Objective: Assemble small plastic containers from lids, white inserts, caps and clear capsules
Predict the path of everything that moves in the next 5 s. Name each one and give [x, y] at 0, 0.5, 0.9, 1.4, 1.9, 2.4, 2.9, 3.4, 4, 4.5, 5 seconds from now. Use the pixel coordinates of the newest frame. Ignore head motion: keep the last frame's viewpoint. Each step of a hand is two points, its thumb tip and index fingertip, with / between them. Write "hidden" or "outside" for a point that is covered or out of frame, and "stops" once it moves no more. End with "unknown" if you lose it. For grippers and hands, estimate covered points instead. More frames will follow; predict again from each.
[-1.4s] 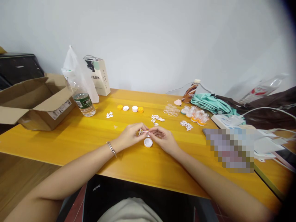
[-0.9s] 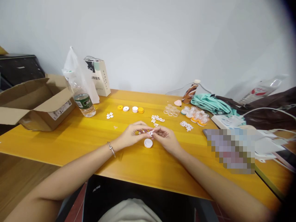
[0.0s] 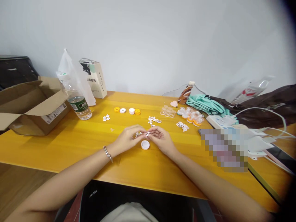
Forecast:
white printed plastic insert: [147, 134] [146, 132] [146, 132] [146, 133] [147, 132] [146, 134] [146, 133] [146, 133] [144, 133] [145, 141] [146, 141]
left hand: [146, 137]/[148, 134] [144, 135]/[148, 130] [144, 135]/[150, 131] [145, 136]/[149, 132] [146, 132]/[146, 132] [145, 134]/[145, 132] [145, 134]/[146, 133] [146, 134]/[145, 132] [144, 133]/[144, 132] [146, 142]/[147, 142] [147, 142]/[147, 143]
right hand: [147, 135]/[149, 132] [149, 133]/[151, 129] [148, 135]/[149, 130] [148, 135]/[149, 130] [148, 135]/[149, 131] [149, 138]/[150, 134] [149, 136]/[148, 134] [148, 134]/[149, 134] [147, 140]/[150, 134] [145, 149]/[147, 144] [145, 148]/[148, 144]

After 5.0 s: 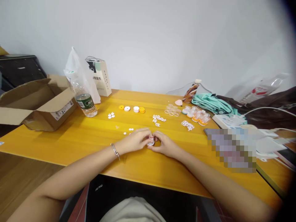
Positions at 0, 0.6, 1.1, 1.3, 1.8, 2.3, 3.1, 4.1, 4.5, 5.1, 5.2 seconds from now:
white round cap with orange base: [151, 142] [155, 141] [157, 142] [157, 140] [154, 137] [153, 135] [152, 136] [153, 134] [154, 135] [153, 136] [152, 138]
white printed plastic insert: [151, 139] [156, 137] [158, 138] [158, 135] [154, 133] [152, 131] [151, 130] [152, 129] [152, 129] stops
clear plastic capsule: hidden [168, 111] [171, 110] [168, 108] [153, 128] [151, 129] [152, 129] [151, 127] [152, 128] stops
left hand: [152, 140]/[152, 141] [159, 116]/[160, 113] [170, 109]/[171, 107] [168, 109]/[168, 106] [154, 131]/[155, 125] [152, 131]/[150, 128] [150, 129]/[155, 124] [152, 130]/[149, 126] [151, 130]/[153, 125] [153, 131]/[151, 128] [151, 129]/[154, 126]
right hand: [149, 145]/[153, 142] [156, 146]/[152, 139] [159, 148]/[153, 139] [158, 146]/[155, 138] [154, 141]/[150, 136] [151, 138]/[149, 133] [151, 138]/[150, 139] [151, 137]/[148, 133] [152, 138]/[149, 136] [151, 139]/[150, 139] [152, 139]/[151, 141]

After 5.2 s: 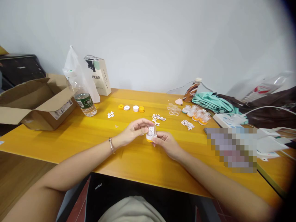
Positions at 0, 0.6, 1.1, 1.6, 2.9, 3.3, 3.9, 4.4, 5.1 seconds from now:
right hand: [151, 138]/[150, 141] [149, 140]/[147, 136] [150, 137]/[148, 134] [150, 138]/[150, 140] [150, 139]/[149, 141] [150, 138]/[148, 136] stops

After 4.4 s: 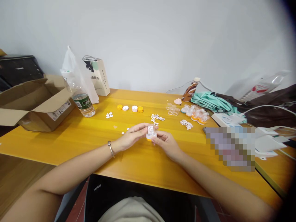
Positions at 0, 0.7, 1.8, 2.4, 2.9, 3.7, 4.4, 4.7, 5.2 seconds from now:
white round cap with orange base: [151, 136] [151, 135] [150, 140] [150, 134] [151, 132] [151, 136] [157, 125] [188, 115] [188, 116]
white printed plastic insert: [151, 129] [150, 129] [149, 133] [148, 127] [149, 126] [150, 129] [161, 122] hidden hidden
clear plastic capsule: [151, 129] [150, 128] [149, 132] [148, 126] [149, 125] [150, 128] [162, 121] [192, 112] [192, 111]
left hand: [149, 130]/[155, 127] [146, 125]/[154, 126] [148, 138]/[156, 133] [149, 133]/[153, 128] [150, 131]/[153, 126] [149, 134]/[156, 130] [153, 140]/[153, 123] [152, 140]/[155, 129] [152, 140]/[156, 132]
right hand: [150, 138]/[147, 137] [149, 137]/[148, 138] [149, 140]/[147, 140] [153, 131]/[145, 137] [151, 133]/[147, 133] [155, 133]/[149, 138] [160, 124]/[160, 123] [186, 114]/[191, 112] [189, 115]/[194, 112]

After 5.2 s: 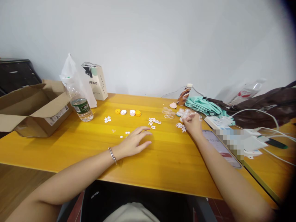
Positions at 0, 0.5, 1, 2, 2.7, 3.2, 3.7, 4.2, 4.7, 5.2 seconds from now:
small white disc with peg: hidden hidden [109, 118] hidden [146, 143] stops
orange round lid: [117, 111] [117, 111] [117, 111] [117, 111] [118, 111] [144, 136] [147, 144] stops
left hand: [149, 143]/[154, 135] [149, 142]/[153, 135] [113, 117]/[112, 116] [148, 142]/[148, 140] [120, 113]/[121, 112] [144, 139]/[147, 130] [144, 140]/[146, 131] [112, 128]/[112, 129] [113, 130]/[112, 131] [127, 132]/[127, 132]
right hand: [184, 119]/[188, 116] [184, 117]/[186, 118] [181, 117]/[181, 118] [174, 118]/[174, 120] [172, 119]/[172, 121] [172, 119]/[172, 121] [167, 121]/[166, 123] [151, 138]/[150, 138] [151, 137]/[151, 138] [150, 147]/[149, 140]

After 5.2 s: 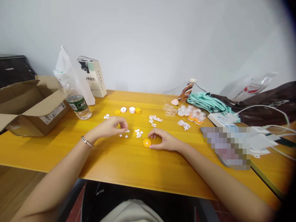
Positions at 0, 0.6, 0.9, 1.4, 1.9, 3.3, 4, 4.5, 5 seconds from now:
small white disc with peg: [147, 142] hidden hidden hidden hidden hidden [151, 149] [149, 148] [150, 146]
orange round lid: [147, 142] [148, 142] [148, 143] [148, 143] [148, 143] [149, 142] [151, 150] [149, 149] [150, 147]
left hand: [126, 130]/[126, 131] [146, 141]/[147, 141] [146, 141]/[147, 141] [146, 141]/[146, 142] [146, 141]/[149, 142] [146, 146]/[149, 146] [145, 153]/[150, 147] [143, 153]/[149, 150] [143, 151]/[150, 148]
right hand: [151, 146]/[149, 138] [148, 147]/[148, 142] [148, 147]/[148, 141] [148, 147]/[148, 142] [148, 147]/[149, 141] [149, 147]/[147, 140] [152, 155]/[148, 147] [151, 153]/[148, 147] [151, 150]/[149, 145]

